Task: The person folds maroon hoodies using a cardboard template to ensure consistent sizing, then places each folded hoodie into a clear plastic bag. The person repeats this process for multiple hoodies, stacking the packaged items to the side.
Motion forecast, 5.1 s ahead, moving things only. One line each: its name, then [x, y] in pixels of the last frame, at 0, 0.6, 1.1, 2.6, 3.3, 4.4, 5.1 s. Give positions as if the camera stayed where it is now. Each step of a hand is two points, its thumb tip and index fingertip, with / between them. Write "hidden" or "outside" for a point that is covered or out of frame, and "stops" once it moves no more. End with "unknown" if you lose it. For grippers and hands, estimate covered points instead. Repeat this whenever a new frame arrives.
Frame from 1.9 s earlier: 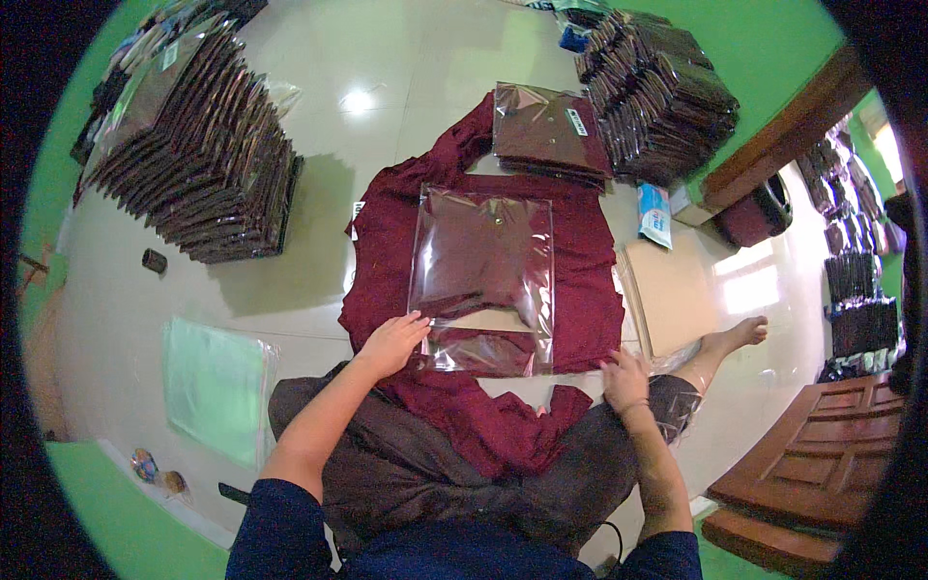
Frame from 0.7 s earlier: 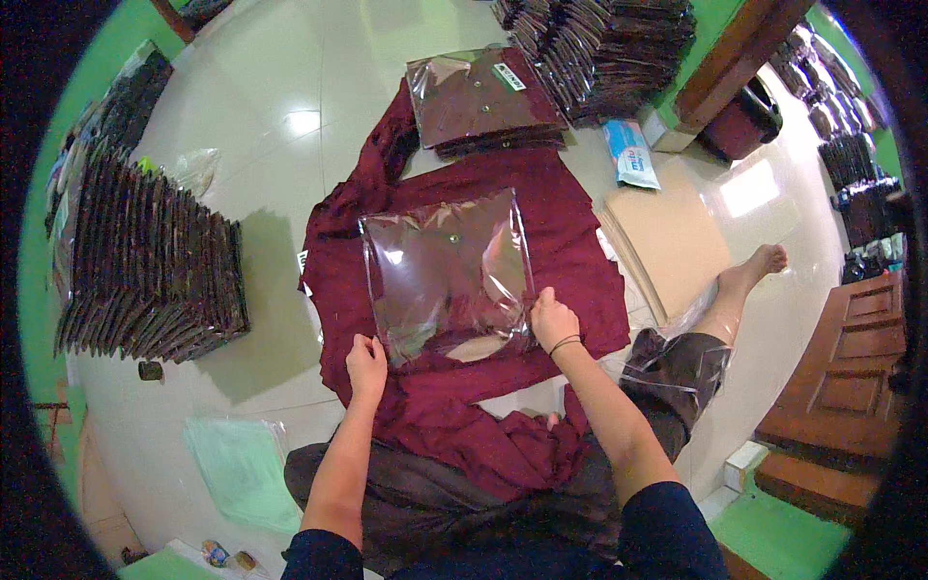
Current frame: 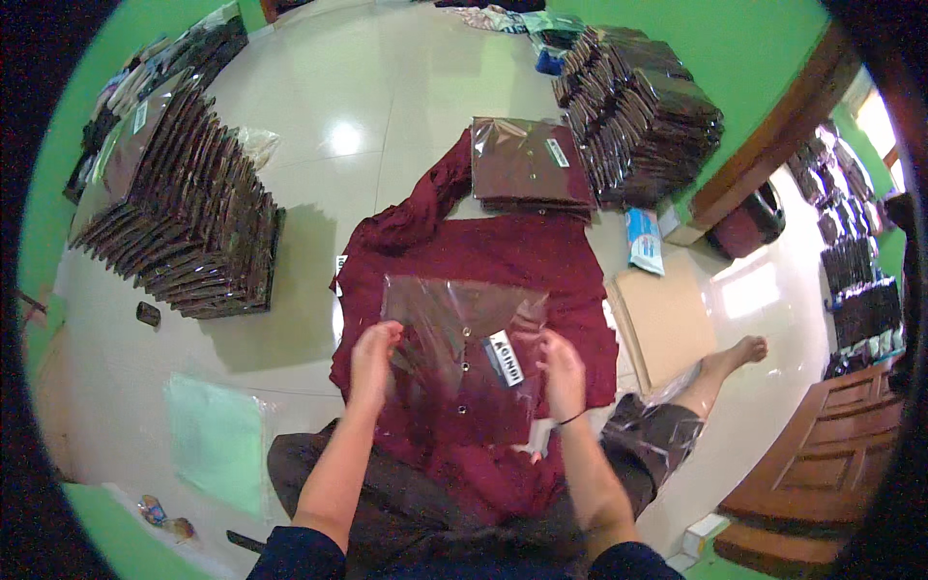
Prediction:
maroon shirt packaged in clear plastic: [463, 360] [459, 360] [462, 344] [526, 157] stops
maroon long-sleeved shirt: [476, 271] [476, 271] [476, 271] [482, 326] [478, 326] [470, 330] [476, 323]
left hand: [385, 328]/[393, 325] [471, 385]/[469, 353] [359, 376]/[354, 369] [367, 365]/[351, 355] [347, 382]/[327, 374] [417, 420]/[401, 432] [429, 280]/[404, 243]
right hand: [551, 346]/[545, 335] [471, 379]/[478, 351] [478, 290]/[483, 281] [596, 398]/[611, 382] [615, 374]/[619, 370] [573, 401]/[586, 408] [552, 244]/[563, 227]

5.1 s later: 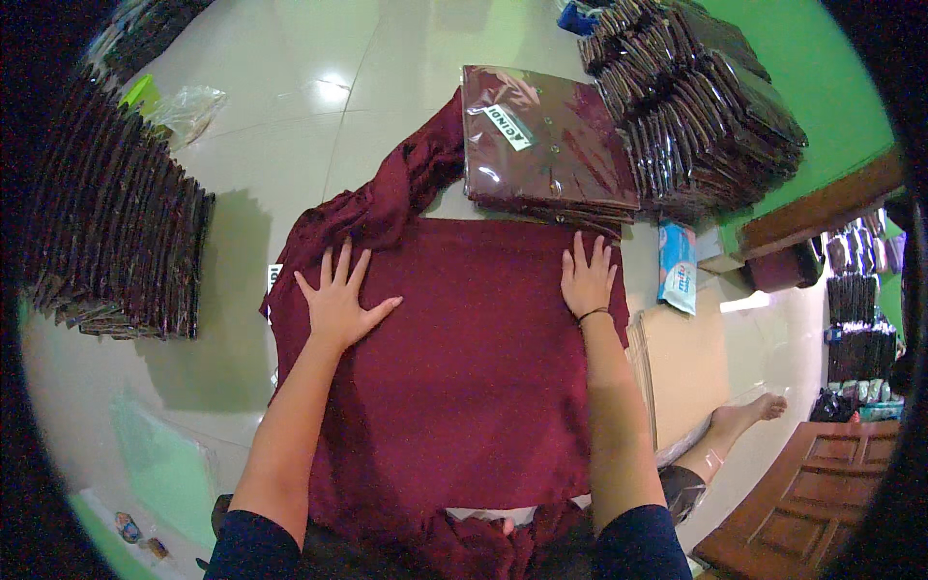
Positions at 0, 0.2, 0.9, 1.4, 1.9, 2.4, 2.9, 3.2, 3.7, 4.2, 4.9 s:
maroon long-sleeved shirt: [457, 355] [457, 355] [457, 355] [457, 355] [457, 355] [457, 355] [431, 378] [427, 400] [408, 445] [440, 375] [465, 356]
tan cardboard sheet: [684, 371] [684, 371] [699, 351] [684, 363] [387, 380] [400, 361] [387, 368] [389, 366] [391, 368] [387, 378] [387, 378]
left hand: [395, 303]/[362, 249] [393, 302]/[362, 249] [374, 504]/[361, 470] [396, 497]/[381, 470] [343, 429]/[328, 406] [396, 385]/[352, 351] [394, 386]/[357, 353] [406, 439]/[375, 383] [390, 443]/[374, 413] [335, 408]/[334, 388] [303, 421]/[297, 414]
right hand: [566, 258]/[582, 236] [555, 329]/[575, 296] [664, 405]/[668, 400] [649, 389]/[654, 372] [423, 397]/[457, 374] [511, 389]/[513, 376] [410, 520]/[433, 501] [425, 554]/[454, 530] outside [461, 430]/[481, 378] [591, 397]/[597, 390]

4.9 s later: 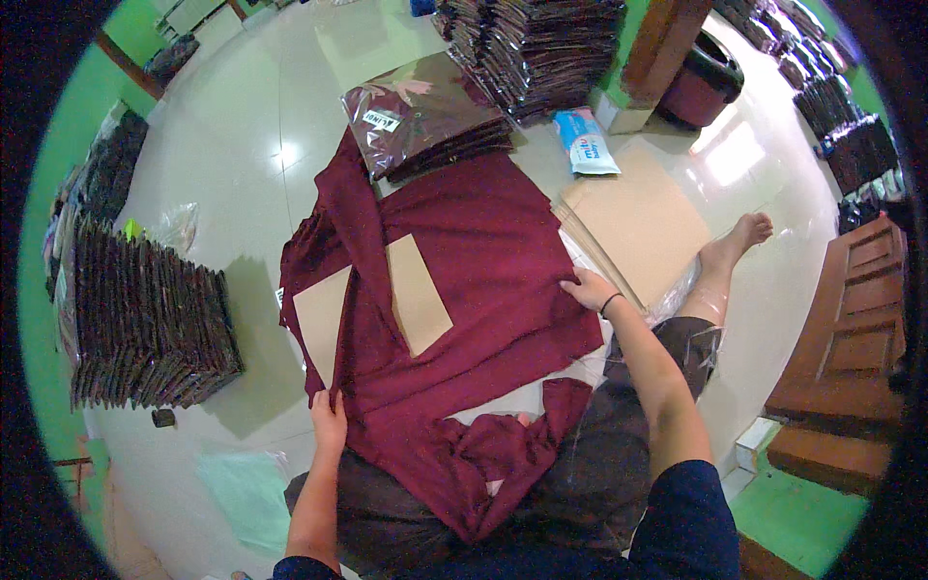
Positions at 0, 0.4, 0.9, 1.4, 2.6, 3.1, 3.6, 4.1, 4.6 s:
maroon long-sleeved shirt: [442, 297] [448, 304] [430, 316] [419, 320] [444, 332] [447, 328] [414, 311] [382, 326] [408, 340]
left hand: [339, 397]/[332, 394] [343, 407]/[334, 408] [380, 386]/[360, 377] [387, 379]/[372, 377] [382, 407]/[381, 381] [333, 277]/[324, 273] [359, 370]/[347, 358] [366, 362]/[355, 352] [366, 349]/[353, 340]
right hand: [559, 285]/[567, 278] [592, 292]/[611, 284] [516, 259]/[509, 242] [424, 230]/[432, 197] [582, 294]/[585, 255] [519, 220]/[503, 204] [547, 235]/[545, 218] [357, 215]/[350, 217] [543, 510]/[509, 507]

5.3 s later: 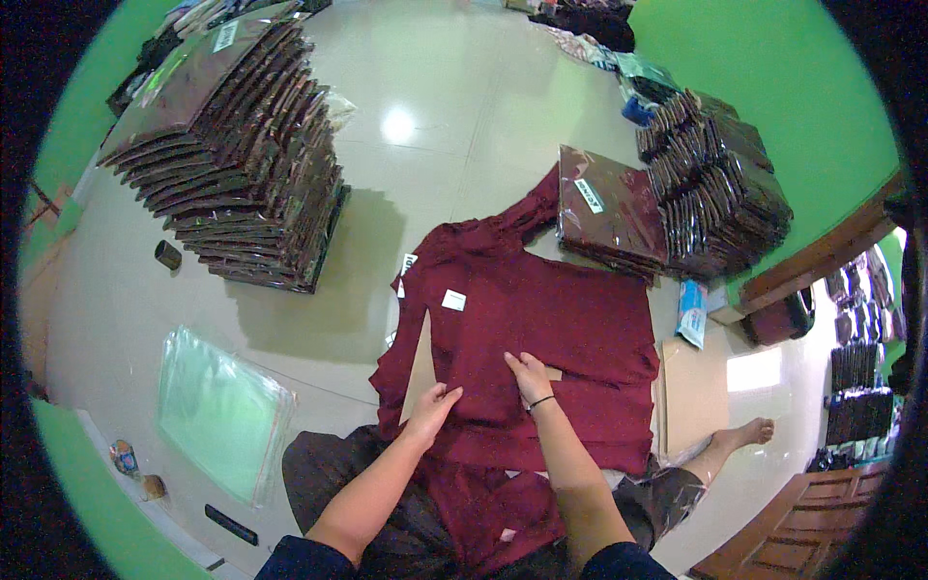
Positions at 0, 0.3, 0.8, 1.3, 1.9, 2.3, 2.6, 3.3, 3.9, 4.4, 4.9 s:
maroon long-sleeved shirt: [508, 370] [524, 371] [549, 370] [554, 381] [540, 395] [497, 393] [479, 398] [455, 430] [504, 568] outside outside
left hand: [459, 390]/[456, 395] [430, 405]/[409, 388] [512, 364]/[527, 353] [612, 370]/[609, 363] [350, 364]/[344, 353] [457, 446]/[456, 451] [451, 439]/[443, 446] [458, 434]/[451, 438] [421, 499]/[418, 473] [470, 557]/[480, 516] [452, 554]/[434, 494]
right hand: [505, 355]/[504, 364] [544, 388]/[551, 386] [638, 396]/[651, 378] [615, 455]/[632, 457] [552, 443]/[568, 416] [520, 366]/[520, 351] [495, 339]/[495, 326] [473, 454]/[469, 415] [548, 548]/[543, 542] [575, 548]/[573, 537] [527, 535]/[511, 519]

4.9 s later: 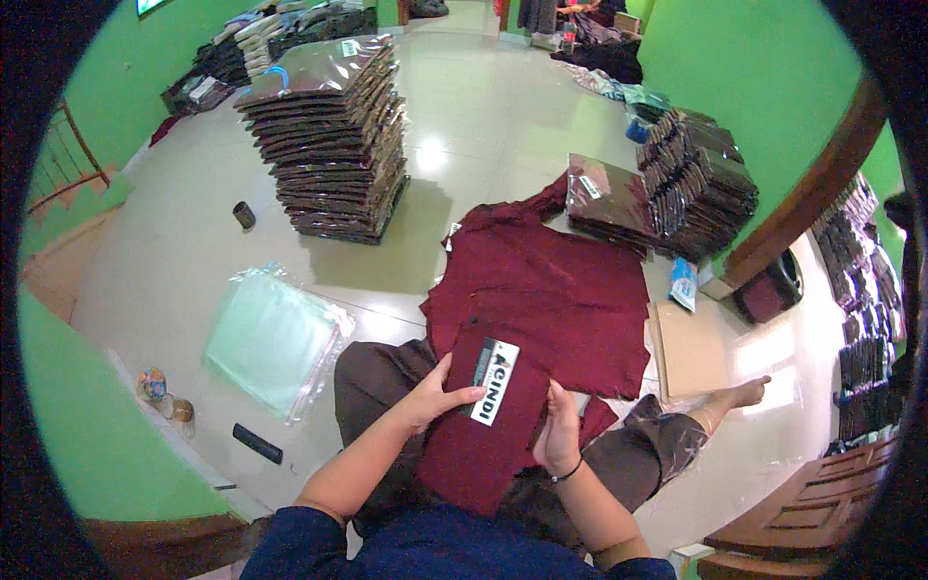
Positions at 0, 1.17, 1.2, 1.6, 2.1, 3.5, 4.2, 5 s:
maroon long-sleeved shirt: [490, 415] [389, 393] [389, 392] [396, 388] [388, 392] [483, 425] [540, 368] [524, 327]
clear plastic bag: [276, 339] [276, 339] [276, 339] [272, 334] [274, 336] [421, 306] [554, 286] [546, 313]
left hand: [482, 389]/[470, 353] [330, 362]/[329, 372] [324, 356]/[321, 365] [313, 359]/[311, 365] [320, 361]/[316, 363] [399, 323]/[400, 311] [472, 382]/[430, 335] [495, 356]/[481, 329]
right hand: [542, 385]/[529, 374] [429, 442]/[427, 418] [427, 442]/[427, 418] [426, 439]/[431, 418] [420, 439]/[422, 417] [511, 455]/[487, 429] [527, 440]/[536, 409] [522, 399]/[528, 373]

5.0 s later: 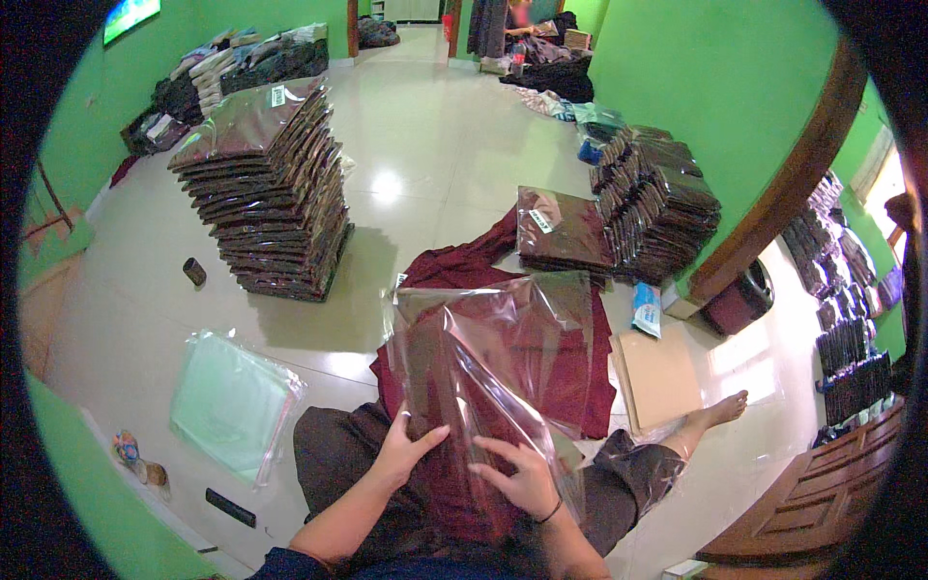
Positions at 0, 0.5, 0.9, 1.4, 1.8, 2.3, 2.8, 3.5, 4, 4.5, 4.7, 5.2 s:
maroon long-sleeved shirt: [464, 406] [491, 364] [492, 363] [492, 371] [485, 370] [483, 351] [484, 349] [490, 385] [510, 301] [502, 327] stops
tan cardboard sheet: hidden hidden hidden hidden hidden [469, 413] [470, 411] [486, 373] [503, 331] [492, 375] stops
clear plastic bag: [490, 384] [494, 346] [491, 342] [489, 352] [485, 356] [485, 349] [484, 349] [495, 372] [513, 316] [501, 335] [497, 333] [496, 340]
left hand: [443, 426]/[428, 396] [443, 368]/[472, 375] [464, 396]/[464, 400] [457, 391]/[453, 393] [449, 391]/[460, 391] [434, 371]/[422, 371] [417, 400]/[410, 407] [384, 304]/[393, 314] [423, 353]/[423, 360] [455, 404]/[457, 385] [437, 389]/[430, 388] [434, 397]/[432, 400]
right hand: [475, 468]/[479, 441] [496, 405]/[494, 388] [495, 384]/[509, 360] [481, 398]/[484, 383] [477, 414]/[481, 400] [543, 410]/[548, 405] [528, 429]/[527, 434] [623, 367]/[614, 369] [606, 382]/[600, 380] [529, 413]/[537, 398] [503, 403]/[506, 406] [436, 406]/[438, 401]

